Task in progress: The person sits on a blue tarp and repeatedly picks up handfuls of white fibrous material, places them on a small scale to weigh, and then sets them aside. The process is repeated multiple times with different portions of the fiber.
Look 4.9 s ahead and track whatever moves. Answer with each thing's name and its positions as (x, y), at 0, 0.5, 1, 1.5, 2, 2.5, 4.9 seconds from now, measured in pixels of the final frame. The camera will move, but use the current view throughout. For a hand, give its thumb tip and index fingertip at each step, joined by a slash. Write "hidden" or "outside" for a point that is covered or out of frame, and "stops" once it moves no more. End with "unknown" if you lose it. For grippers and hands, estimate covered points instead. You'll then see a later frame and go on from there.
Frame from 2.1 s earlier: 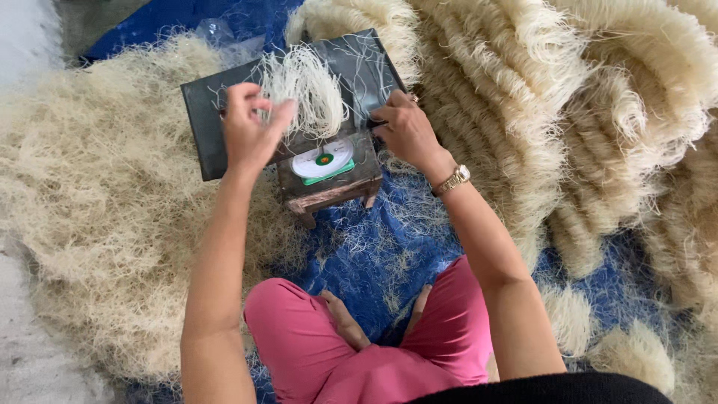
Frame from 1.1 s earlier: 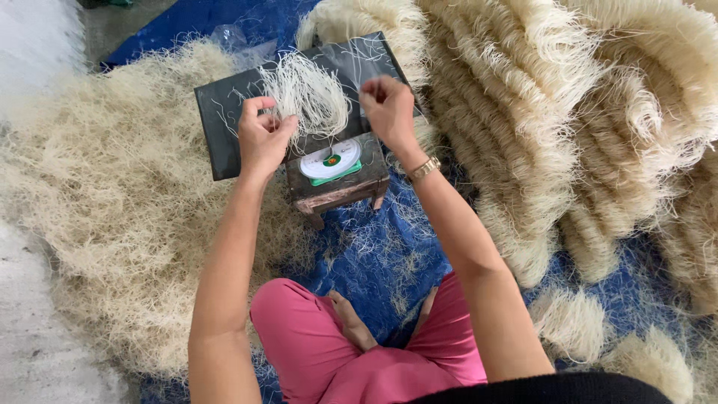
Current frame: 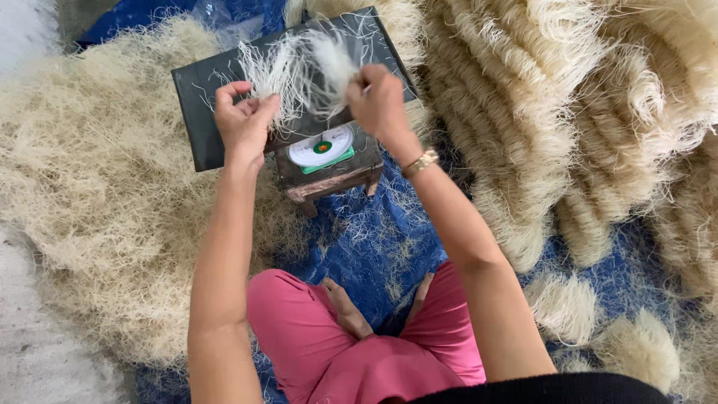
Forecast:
bunch of straight white noodle strands: (297, 76) (294, 65) (303, 59) (299, 74) (295, 83) stops
left hand: (278, 100)/(251, 89) (324, 94)/(291, 99) (299, 105)/(280, 92) (276, 98)/(268, 96) (231, 149)/(214, 136) (283, 225)/(271, 219) (545, 200)/(558, 187)
right hand: (353, 91)/(354, 99) (331, 99)/(341, 106) (361, 67)/(365, 75) (350, 102)/(357, 99) (427, 118)/(429, 103) (535, 235)/(540, 234) unknown

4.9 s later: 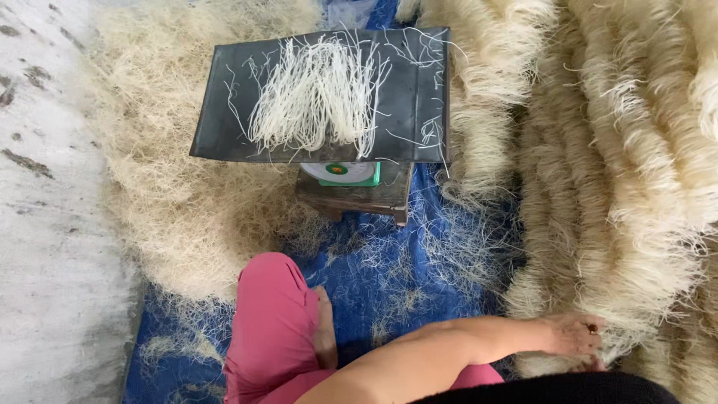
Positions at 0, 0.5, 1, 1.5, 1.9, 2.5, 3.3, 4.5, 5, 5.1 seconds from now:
thin tuft of white noodle strands: hidden hidden hidden (319, 19) (267, 80) (270, 96) (270, 96) hidden hidden hidden
tangled clump of cream noodles: hidden hidden hidden hidden hidden hidden hidden (203, 224) (167, 208) (161, 208)
left hand: (610, 338)/(640, 330) (589, 344)/(611, 338) (606, 394)/outside (315, 204)/(315, 191) (239, 135)/(249, 119) (274, 133)/(275, 128) (190, 186)/(183, 177) (211, 248)/(192, 239) (156, 241)/(105, 215) (162, 239)/(131, 197)

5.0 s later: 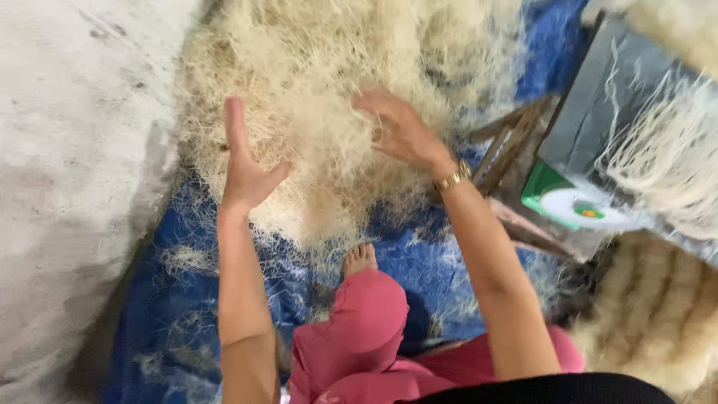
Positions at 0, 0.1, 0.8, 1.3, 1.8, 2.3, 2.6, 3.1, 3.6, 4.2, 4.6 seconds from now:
tangled clump of cream noodles: (331, 135) (330, 135) (419, 34) outside outside outside outside (687, 163) (683, 165) (693, 163) (693, 164)
left hand: (292, 165)/(241, 102) (310, 170)/(291, 98) (293, 124)/(280, 90) (578, 139)/(594, 90) (551, 135)/(593, 67) (632, 182)/(700, 133) (607, 156)/(642, 141) (694, 118)/(698, 116) (675, 118)/(677, 125) (693, 89)/(708, 90) (688, 109)/(703, 110)
right hand: (364, 137)/(347, 104) (354, 148)/(348, 116) (445, 67)/outside outside (696, 193)/outside outside outside (690, 180)/outside (691, 180)/outside (700, 183)/outside (694, 183)/outside

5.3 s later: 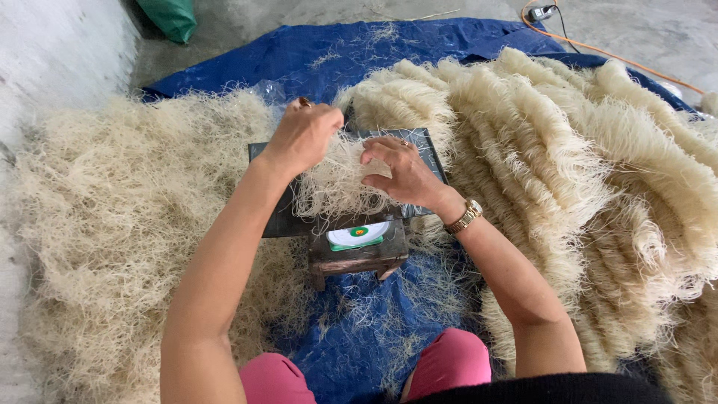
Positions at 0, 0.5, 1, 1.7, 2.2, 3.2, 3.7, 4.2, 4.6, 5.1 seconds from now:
tangled clump of cream noodles: (339, 180) (342, 178) (349, 180) (356, 183) (354, 182) (384, 195) stops
left hand: (332, 133)/(335, 138) (299, 97)/(299, 91) (281, 136)/(272, 123) (311, 161)/(326, 150) (335, 152)/(338, 142) outside unknown
right hand: (365, 184)/(363, 168) (364, 187)/(362, 170) (331, 153)/(345, 151) (352, 160)/(346, 158) (347, 148)/(349, 144) outside/(274, 399) (429, 283)/(426, 277) (454, 333)/(457, 328) (449, 362)/(449, 354) (435, 346)/(433, 343)

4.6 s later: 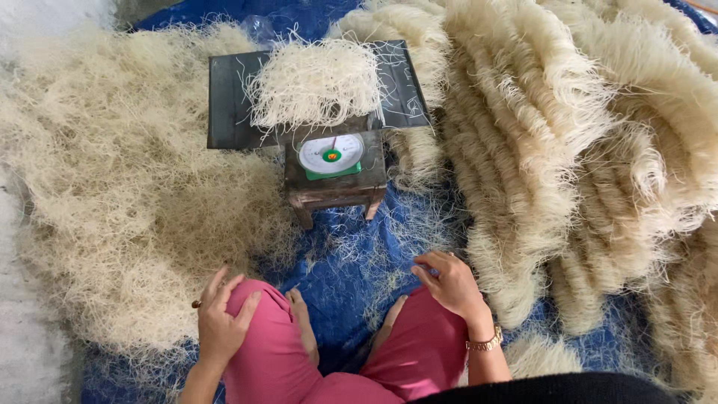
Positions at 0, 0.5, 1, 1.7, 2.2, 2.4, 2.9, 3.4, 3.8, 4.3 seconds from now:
handful of folded white noodles: hidden hidden hidden (546, 212) (546, 212) (554, 214) (548, 214) (614, 260) outside (554, 125)
left hand: (256, 301)/(244, 281) (176, 223)/(161, 214) (288, 217)/(285, 209) (448, 240)/(453, 238) (526, 201)/(544, 195) (547, 207)/(569, 197) (543, 215)/(539, 217) (526, 213)/(524, 214) (535, 217)/(535, 216) (541, 209)/(543, 179)
right hand: (413, 274)/(414, 269) (399, 258)/(397, 256) (551, 308)/(555, 307) (556, 233)/(564, 240) (550, 191)/(589, 215) (547, 203)/(589, 218) (550, 202)/(591, 220) (643, 272)/(668, 256) outside (570, 174)/(596, 139)

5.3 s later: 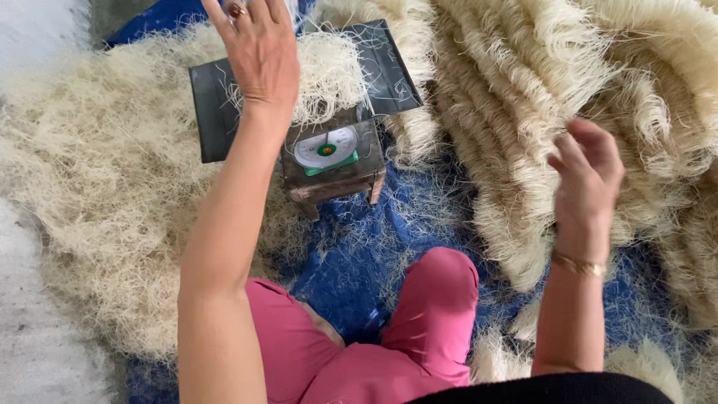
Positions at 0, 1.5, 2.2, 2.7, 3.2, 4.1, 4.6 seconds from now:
small handful of folded white noodles: hidden hidden (557, 150) (667, 175) (676, 68) (328, 32) (334, 17)
left hand: (263, 19)/outside (496, 161)/(503, 161) (554, 164)/(562, 162) (524, 169)/(531, 159) (516, 205)/(539, 195) (225, 97)/(223, 88) (237, 97)/(234, 86)
right hand: (562, 143)/(569, 130) (519, 156)/(564, 139) (540, 170)/(566, 156) (687, 206)/(702, 184) (680, 98)/(712, 60) (364, 56)/outside (366, 48)/outside

